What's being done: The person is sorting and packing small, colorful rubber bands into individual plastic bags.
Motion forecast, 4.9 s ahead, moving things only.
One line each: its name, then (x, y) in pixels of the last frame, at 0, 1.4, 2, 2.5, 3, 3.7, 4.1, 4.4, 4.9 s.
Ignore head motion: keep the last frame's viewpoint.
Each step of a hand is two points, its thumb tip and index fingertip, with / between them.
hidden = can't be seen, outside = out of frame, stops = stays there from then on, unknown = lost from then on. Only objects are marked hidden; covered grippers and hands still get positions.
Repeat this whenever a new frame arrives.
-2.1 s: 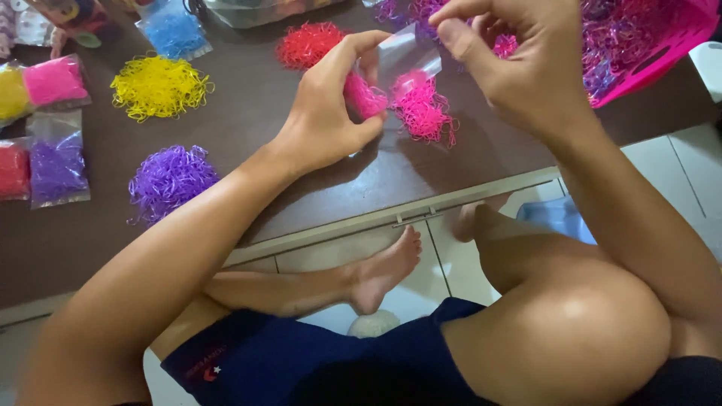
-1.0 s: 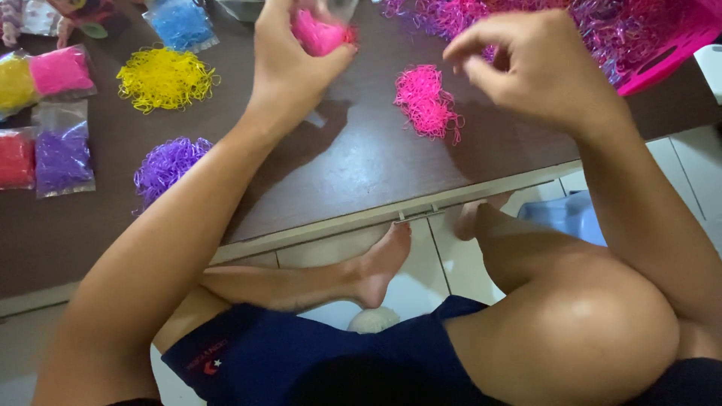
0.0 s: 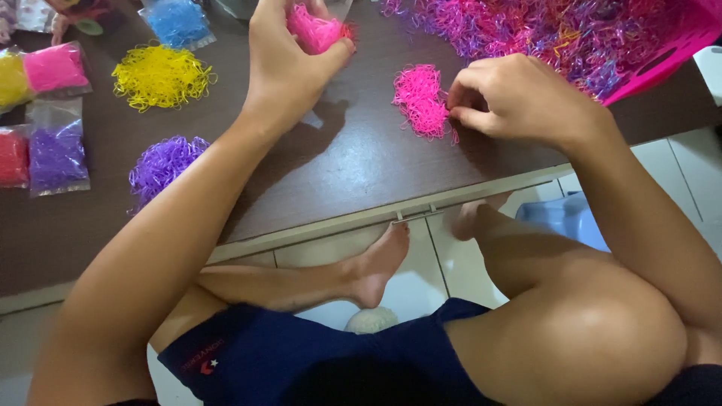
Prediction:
clear plastic bag partly filled with pink rubber bands: (319, 23) (400, 94) (396, 95) (395, 98) (407, 82) (408, 81) (407, 83) stops
left hand: (348, 42)/(321, 12) (372, 123)/(408, 57) (381, 128)/(405, 58) (381, 130)/(411, 63) (412, 113)/(411, 50) (403, 101)/(408, 76) (405, 101)/(408, 80) (404, 106)/(409, 79) (401, 105)/(406, 74)
right hand: (462, 116)/(462, 105) (455, 87)/(457, 81) (434, 113)/(411, 99) (419, 113)/(407, 103) (442, 73)/(412, 78) (434, 83)/(411, 63) (444, 73)/(416, 57) (443, 72)/(411, 64) (445, 79)/(426, 81)

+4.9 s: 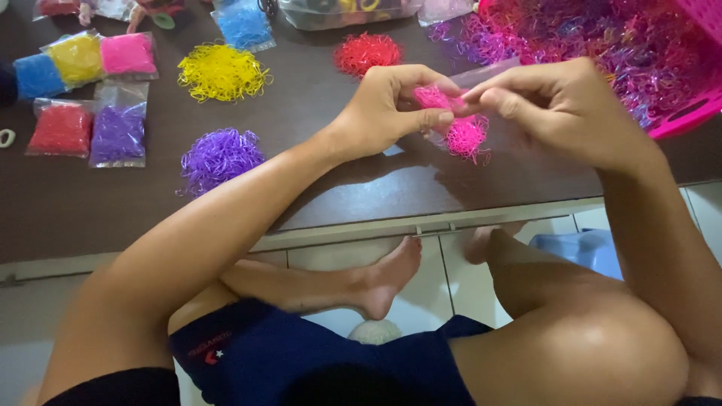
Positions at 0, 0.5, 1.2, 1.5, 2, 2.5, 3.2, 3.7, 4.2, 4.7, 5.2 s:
clear plastic bag partly filled with pink rubber bands: (449, 101) (449, 106) (388, 39) (390, 41) (400, 48) (441, 95) (442, 112) (442, 120) (441, 124) (424, 77) (371, 18)
left hand: (446, 122)/(454, 94) (439, 130)/(470, 64) (405, 63)/(394, 22) (406, 69)/(396, 11) (405, 78)/(407, 16) (418, 123)/(452, 63) (424, 140)/(463, 78) (426, 149)/(466, 91) (425, 150)/(467, 93) (412, 110)/(438, 41) (394, 38)/(382, 2)
right hand: (493, 103)/(474, 102) (477, 99)/(454, 93) (496, 135)/(489, 105) (493, 132)/(490, 120) (508, 115)/(505, 102) (505, 83)/(499, 69) (463, 129)/(443, 119) (458, 138)/(440, 123) (455, 151)/(441, 130) (554, 40)/(510, 38) (511, 132)/(499, 113)

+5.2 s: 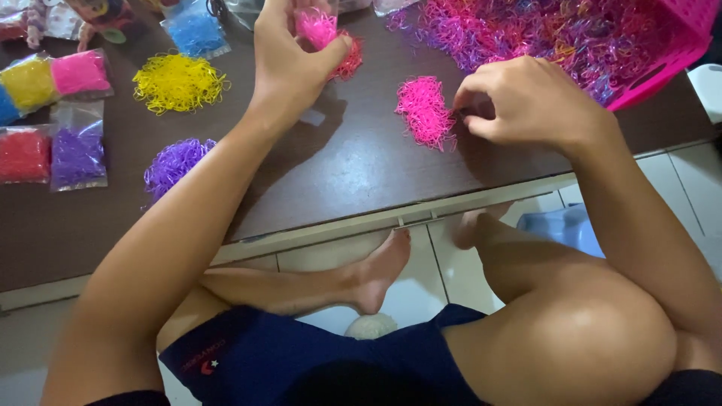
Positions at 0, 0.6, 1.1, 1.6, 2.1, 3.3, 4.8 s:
clear plastic bag partly filled with pink rubber bands: (318, 20) (329, 23) (339, 15) (346, 23) (352, 27) (391, 86) (392, 116)
left hand: (346, 38)/(326, 3) (350, 52)/outside (350, 57)/outside (358, 62)/outside (360, 67)/outside (377, 119)/(399, 50) (381, 149)/(424, 88)
right hand: (477, 121)/(464, 103) (458, 115)/(459, 104) (460, 108)/(462, 97) (460, 117)/(456, 110) (463, 121)/(458, 117) (477, 50)/(483, 40) (416, 137)/(408, 140)

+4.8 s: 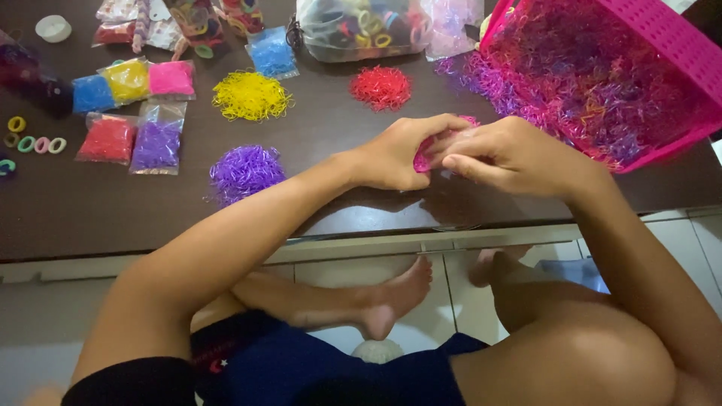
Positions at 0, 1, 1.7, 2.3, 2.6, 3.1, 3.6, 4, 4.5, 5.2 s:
clear plastic bag partly filled with pink rubber bands: (437, 149) (383, 55) (388, 67) (391, 71) (393, 72) (398, 76) (431, 131) (438, 142) (435, 151) (414, 86)
left hand: (422, 176)/(467, 129) (403, 80)/(396, 24) (407, 89)/(405, 32) (408, 94)/(405, 37) (409, 97)/(408, 41) (410, 104)/(412, 49) (426, 157)/(453, 100) (426, 167)/(457, 114) (431, 177)/(466, 124) (418, 120)/(425, 61)
right hand: (457, 168)/(448, 170) (493, 174)/(492, 152) (503, 145)/(508, 141) (510, 150)/(510, 144) (502, 139)/(505, 135) (499, 143)/(499, 136) (520, 95)/(521, 95) (499, 113)/(488, 109) (444, 179)/(433, 160) (500, 177)/(494, 150)

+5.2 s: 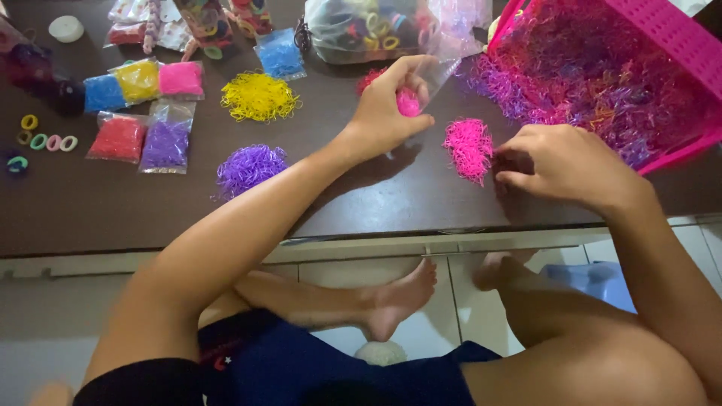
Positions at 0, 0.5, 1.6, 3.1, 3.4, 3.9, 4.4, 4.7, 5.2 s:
clear plastic bag partly filled with pink rubber bands: (422, 88) (424, 95) (436, 113) (446, 149) (447, 149) (445, 148) (447, 149) (447, 148) (449, 143)
left hand: (425, 121)/(433, 63) (426, 126)/(437, 67) (432, 144)/(452, 80) (435, 176)/(477, 120) (446, 178)/(478, 124) (436, 173)/(477, 117) (443, 176)/(478, 120) (440, 173)/(479, 117) (433, 169)/(468, 125)
right hand: (507, 179)/(502, 152) (511, 176)/(504, 165) (516, 181)/(519, 175) (464, 167)/(450, 152) (456, 178)/(442, 162) (462, 171)/(446, 165) (458, 176)/(439, 168) (461, 176)/(449, 162) (469, 163)/(457, 156)

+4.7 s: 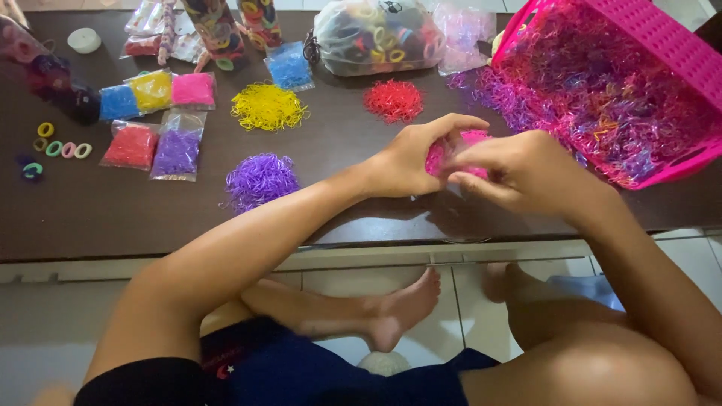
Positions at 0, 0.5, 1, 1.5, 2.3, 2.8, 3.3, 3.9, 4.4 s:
clear plastic bag partly filled with pink rubber bands: (450, 159) (452, 154) (454, 152) (416, 93) (428, 102) (429, 105) (443, 125) (452, 146) (455, 150)
left hand: (442, 183)/(481, 129) (435, 179)/(470, 137) (438, 176)/(463, 132) (425, 122)/(432, 76) (429, 135)/(438, 89) (430, 138)/(440, 92) (432, 157)/(449, 106) (437, 173)/(457, 129) (439, 177)/(461, 131)
right hand: (464, 186)/(451, 173) (472, 174)/(460, 167) (490, 156)/(478, 141) (520, 163)/(507, 141) (508, 151)/(510, 148) (504, 157)/(502, 152) (528, 129)/(528, 126) (492, 130)/(494, 125) (495, 166)/(488, 152)

